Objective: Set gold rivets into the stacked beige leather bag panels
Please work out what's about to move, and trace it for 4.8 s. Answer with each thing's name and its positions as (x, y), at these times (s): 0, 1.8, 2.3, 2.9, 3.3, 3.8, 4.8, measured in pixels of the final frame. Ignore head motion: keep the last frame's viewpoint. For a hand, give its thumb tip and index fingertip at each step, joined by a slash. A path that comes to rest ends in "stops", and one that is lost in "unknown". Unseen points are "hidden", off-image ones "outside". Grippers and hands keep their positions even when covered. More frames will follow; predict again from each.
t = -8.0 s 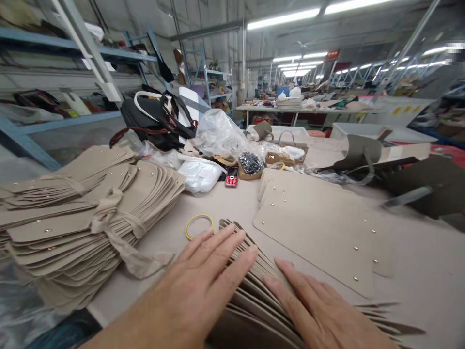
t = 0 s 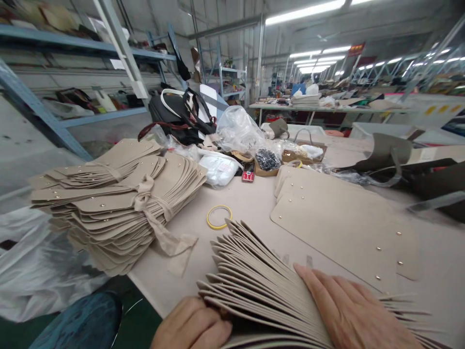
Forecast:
stack of beige panels with yellow tape tabs: (280, 301) outside outside hidden hidden hidden hidden

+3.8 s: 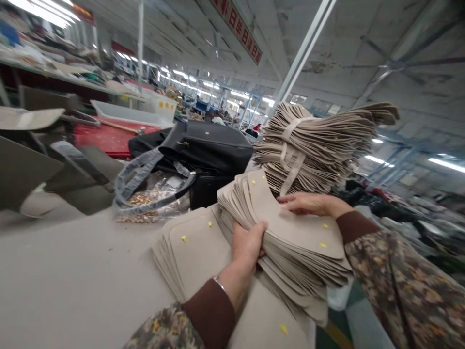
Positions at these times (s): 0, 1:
right hand: (290, 207)/(284, 203) (313, 263)/(303, 251)

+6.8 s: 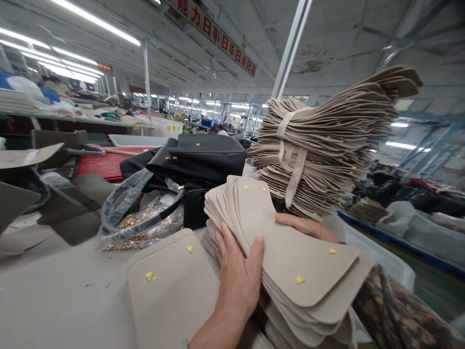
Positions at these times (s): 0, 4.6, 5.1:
stack of beige panels with yellow tape tabs: (280, 249) (223, 202) (223, 202)

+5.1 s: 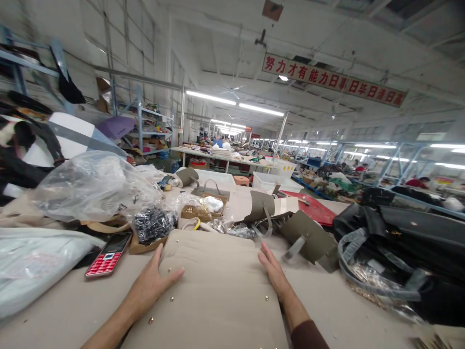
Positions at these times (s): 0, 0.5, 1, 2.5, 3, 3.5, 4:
fanned beige panels with gold rivets: (212, 294) (214, 291) (218, 305) outside outside outside outside
left hand: (180, 265)/(159, 245) (181, 266)/(168, 240) (173, 298)/(162, 264) outside unknown
right hand: (260, 253)/(263, 243) (249, 243)/(252, 234) (251, 263)/(253, 248) unknown

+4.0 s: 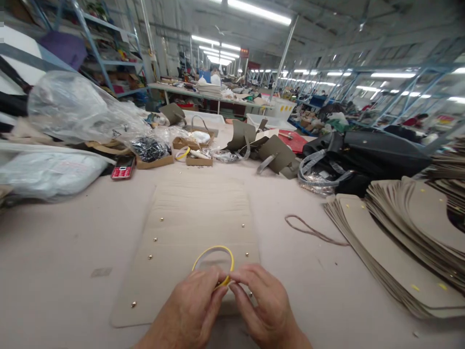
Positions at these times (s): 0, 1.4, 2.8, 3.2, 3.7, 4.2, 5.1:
thin yellow tape roll: (214, 267) (223, 283) (217, 278) (215, 275) (215, 284) (216, 278) (222, 280)
left hand: (222, 289)/(228, 294) (240, 313)/(245, 329) (227, 304)/(233, 311) (225, 299)/(236, 301) (227, 306)/(234, 279) (230, 301)/(237, 317) (232, 307)/(238, 309)
right hand: (239, 288)/(228, 281) (245, 295)/(252, 309) (254, 299)/(254, 306) (252, 293)/(253, 306) (243, 300)/(234, 299) (244, 290)/(246, 300) (251, 269)/(252, 267)

